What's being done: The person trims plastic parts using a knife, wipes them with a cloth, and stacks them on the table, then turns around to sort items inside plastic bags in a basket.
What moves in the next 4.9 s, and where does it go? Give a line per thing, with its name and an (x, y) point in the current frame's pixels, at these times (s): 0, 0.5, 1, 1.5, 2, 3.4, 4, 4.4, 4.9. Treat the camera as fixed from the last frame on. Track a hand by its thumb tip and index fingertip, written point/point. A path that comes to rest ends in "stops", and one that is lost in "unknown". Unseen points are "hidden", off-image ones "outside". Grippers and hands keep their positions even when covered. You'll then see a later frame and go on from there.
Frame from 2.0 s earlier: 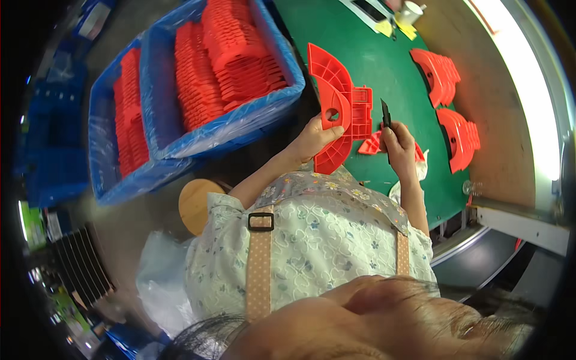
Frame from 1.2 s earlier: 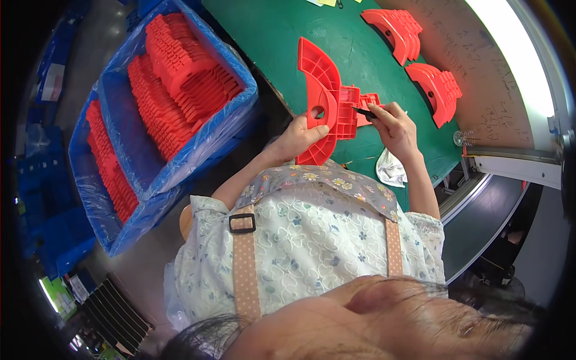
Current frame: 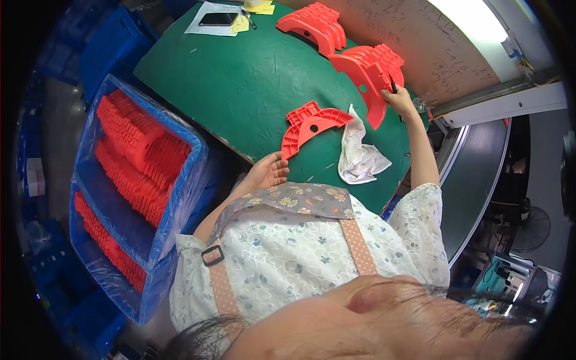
red curved plastic part: (369, 81) (380, 80) (375, 73) (334, 86) (311, 90) (308, 134) (306, 140) (321, 142) (287, 171)
black utility knife: (393, 86) (405, 90) (395, 78) (376, 88) (354, 92) (328, 99) (322, 104) (324, 109) (330, 118)
left hand: (276, 154)/(282, 154) (271, 163)/(278, 163) (269, 165)/(276, 165) (321, 120)/(319, 126) (318, 124)/(314, 128) (303, 133)/(301, 131) (304, 136)/(303, 134) (290, 140)/(285, 120) (265, 163)/(272, 145)
right hand: (381, 90)/(381, 90) (395, 93)/(396, 94) (390, 80)/(395, 74) (361, 95)/(364, 97) (340, 98)/(340, 95) (321, 109)/(316, 115) (317, 115)/(311, 121) (321, 120)/(315, 125) (323, 123)/(322, 125)

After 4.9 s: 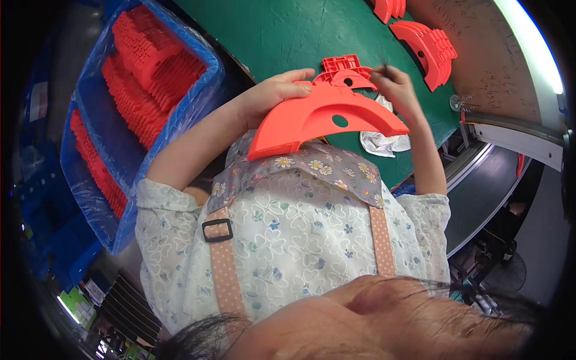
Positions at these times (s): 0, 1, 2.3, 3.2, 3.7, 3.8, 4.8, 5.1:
red curved plastic part: (328, 106) (320, 118) (323, 120) (320, 118) (325, 108) (326, 106) (348, 87) (354, 96)
black utility knife: (383, 71) (365, 104) (367, 106) (363, 108) (393, 103) (395, 98) (420, 109) (420, 109)
white cloth: (382, 139) (382, 139) (382, 139) (382, 139) (382, 139) (382, 139) (379, 124) (395, 113)
left hand: (310, 88)/(317, 77) (311, 100)/(317, 95) (316, 102)/(318, 91) (311, 99)/(313, 91) (307, 98)/(307, 88) (307, 97)/(307, 87) (332, 84)/(333, 80) (343, 90)/(346, 87)
right hand: (374, 73)/(371, 76) (356, 111)/(358, 109) (355, 115)/(362, 107) (356, 113)/(361, 111) (382, 107)/(385, 104) (389, 102)/(392, 99) (377, 112)/(387, 105) (398, 111)/(398, 106)

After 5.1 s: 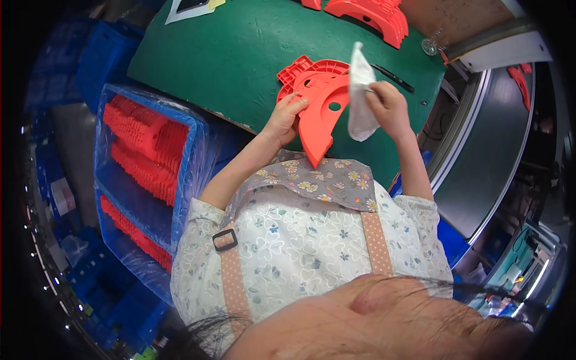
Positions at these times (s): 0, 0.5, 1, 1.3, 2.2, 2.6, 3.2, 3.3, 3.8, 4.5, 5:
red curved plastic part: (323, 99) (321, 110) (315, 106) (321, 111) (333, 123) (334, 122) (334, 119) (332, 119) (319, 114) stops
red curved plastic part: (371, 13) (371, 13) (371, 13) (371, 13) (371, 13) (371, 13) (371, 13) (371, 13) (375, 14) (379, 26) (381, 20)
white cloth: (362, 99) (346, 105) (375, 119) stops
left hand: (308, 99)/(313, 93) (310, 104)/(312, 93) (299, 106)/(310, 97) (304, 104)/(317, 101) (324, 92)/(334, 99) (324, 93)/(334, 100) (339, 88)/(342, 94) (338, 89)/(341, 97) (309, 99)/(320, 103) (301, 101)/(312, 105) (304, 102)/(314, 106)
right hand: (371, 92)/(370, 88) (343, 90)/(348, 93) (380, 94)/(383, 84) (365, 90)/(365, 78) (362, 105)/(367, 91) (362, 106)/(365, 91) (353, 113)/(359, 91) (348, 116)/(353, 93) (389, 33)/(409, 22) (396, 49)/(399, 48) (395, 43)/(404, 35)

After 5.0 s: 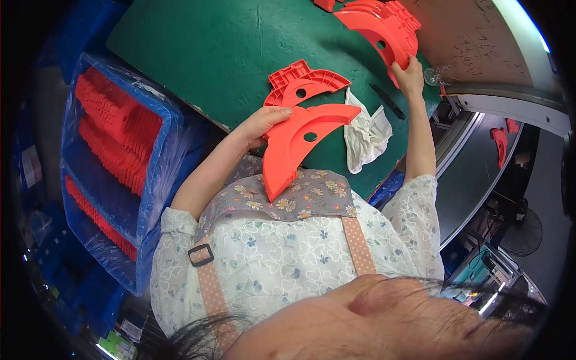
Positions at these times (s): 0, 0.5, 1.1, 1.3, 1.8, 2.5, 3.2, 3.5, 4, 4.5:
red curved plastic part: (301, 126) (290, 125) (305, 128) (303, 132) (340, 75) (371, 26) stops
red curved plastic part: (297, 85) (297, 85) (297, 85) (297, 85) (297, 85) (297, 85) (290, 85) (287, 83) (290, 88) (286, 89)
red curved plastic part: (386, 39) (382, 30) (376, 29) (376, 29) (376, 29) hidden hidden hidden hidden hidden
left hand: (291, 110)/(300, 116) (278, 110)/(287, 115) (298, 96)/(307, 104) (300, 97)/(308, 104) (270, 60)/(270, 61) (273, 103)/(255, 87) (267, 93)/(262, 90) (259, 88)/(258, 87) (256, 90)/(251, 79) (265, 62)/(290, 68)
right hand: (394, 64)/(404, 57) (390, 52)/(405, 46) (352, 87)/(348, 79) (326, 112)/(329, 93) (387, 76)/(382, 74) (386, 48)/(399, 49) (387, 59)/(394, 58) (358, 71)/(361, 67) (346, 79)/(339, 79) (361, 69)/(352, 65)

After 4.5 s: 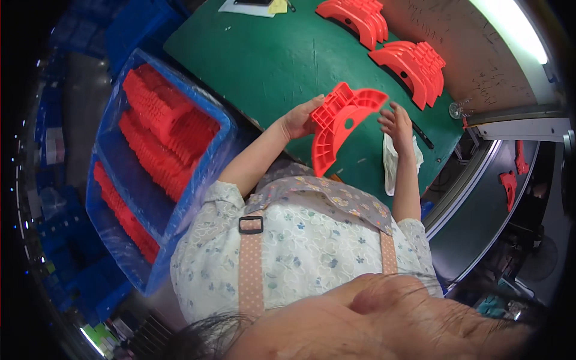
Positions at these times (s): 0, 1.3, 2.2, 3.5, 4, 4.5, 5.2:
red curved plastic part: (340, 117) (350, 33) stops
red curved plastic part: (509, 186) (509, 186) (505, 219) (382, 161) (363, 161) (360, 140) (353, 97)
left hand: (321, 93)/(340, 101) (344, 77)/(343, 77) (373, 204)/(370, 199) (372, 168)/(381, 158) (345, 164)/(358, 157) (344, 128)/(353, 115) (335, 93)/(354, 99)
right hand: (397, 107)/(389, 104) (402, 186)/(397, 188) (491, 203)/(496, 205) (368, 197)/(380, 187) (410, 186)/(408, 180) (403, 178)/(410, 174) (371, 146)/(377, 143)

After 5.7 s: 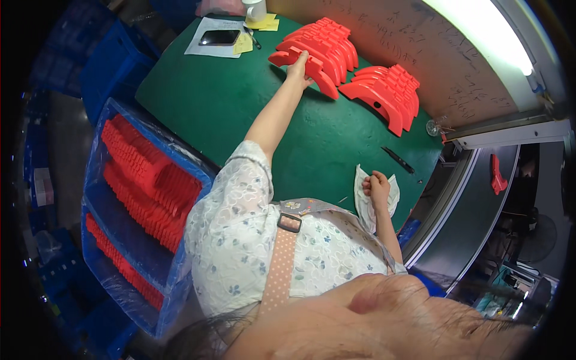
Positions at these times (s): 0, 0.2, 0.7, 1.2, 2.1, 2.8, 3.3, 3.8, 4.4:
red curved plastic part: (497, 176) (497, 176) (497, 176) (497, 176) (479, 205) (356, 211) stops
black utility knife: (399, 159) (399, 159) (399, 159) (399, 159) (399, 159) (398, 155) (405, 157) (375, 207) (376, 206)
left hand: (306, 51)/(305, 57) (309, 47)/(304, 55) (329, 109)/(325, 104) (367, 210)/(376, 199) (370, 212)/(378, 201) (351, 211)/(357, 200) (345, 206)/(350, 197) (348, 211)/(353, 201) (346, 221)/(354, 204)
right hand: (373, 175)/(372, 171) (372, 176)/(371, 172) (376, 172)/(372, 167) (473, 183)/(481, 184) (474, 194)/(483, 193) (390, 151)/(394, 143) (404, 169)/(408, 166) (382, 222)/(383, 210) (383, 218)/(384, 206)

